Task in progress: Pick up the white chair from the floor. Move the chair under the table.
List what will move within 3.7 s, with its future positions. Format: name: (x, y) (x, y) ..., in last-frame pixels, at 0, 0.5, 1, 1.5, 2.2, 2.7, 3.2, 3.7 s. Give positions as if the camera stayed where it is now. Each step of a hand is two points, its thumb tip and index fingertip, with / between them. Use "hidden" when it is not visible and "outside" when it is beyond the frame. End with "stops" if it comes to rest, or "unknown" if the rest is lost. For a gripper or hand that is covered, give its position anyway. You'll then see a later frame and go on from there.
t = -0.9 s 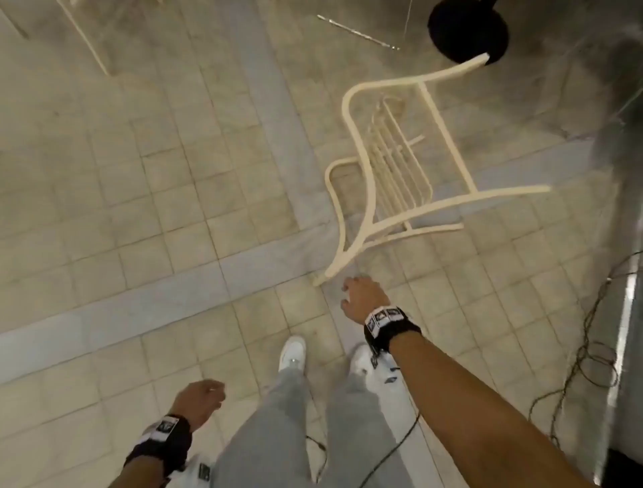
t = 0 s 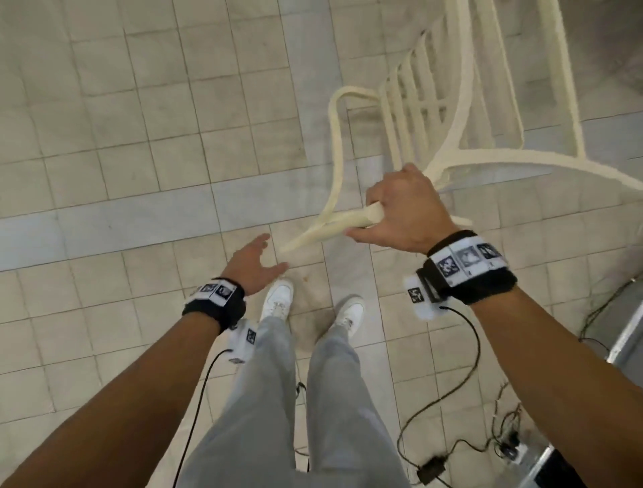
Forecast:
white slatted chair: (432, 131) (440, 151) (504, 204) (508, 211) (539, 202) (556, 189) (634, 72) outside
left hand: (290, 264)/(269, 238) (269, 238)/(285, 222) (389, 247)/(396, 236) (455, 278)/(449, 272) (477, 273)/(471, 245) (512, 268)/(450, 232) (630, 126)/(538, 103) outside/(617, 0)
right hand: (347, 229)/(370, 217) (433, 270)/(472, 263) (632, 402)/(630, 372) (609, 400)/(623, 386) (510, 290)/(518, 289) (537, 284)/(541, 284) (642, 153)/outside outside

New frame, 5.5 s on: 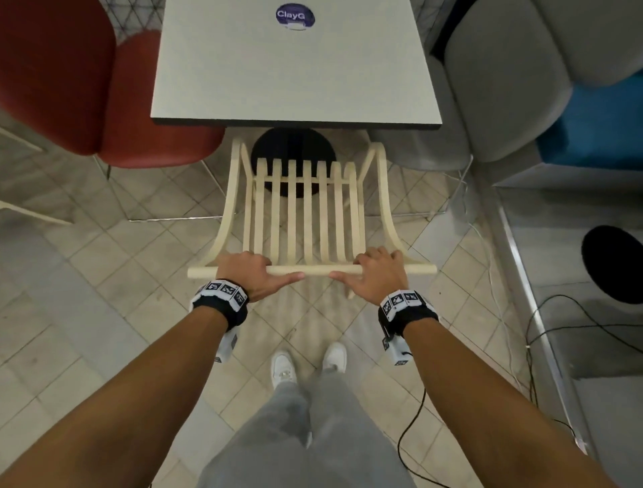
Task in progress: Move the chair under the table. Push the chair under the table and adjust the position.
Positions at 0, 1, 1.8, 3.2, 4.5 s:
white slatted chair: (304, 216) (315, 183) (301, 176) (307, 194) (311, 187)
left hand: (304, 277)/(261, 288) (301, 241)/(267, 248) (288, 231)/(271, 233) (278, 254)/(259, 255) (275, 247)/(262, 242)
right hand: (333, 271)/(357, 270) (336, 240)/(347, 242) (341, 224)/(351, 223) (358, 248)/(366, 246) (363, 240)/(371, 236)

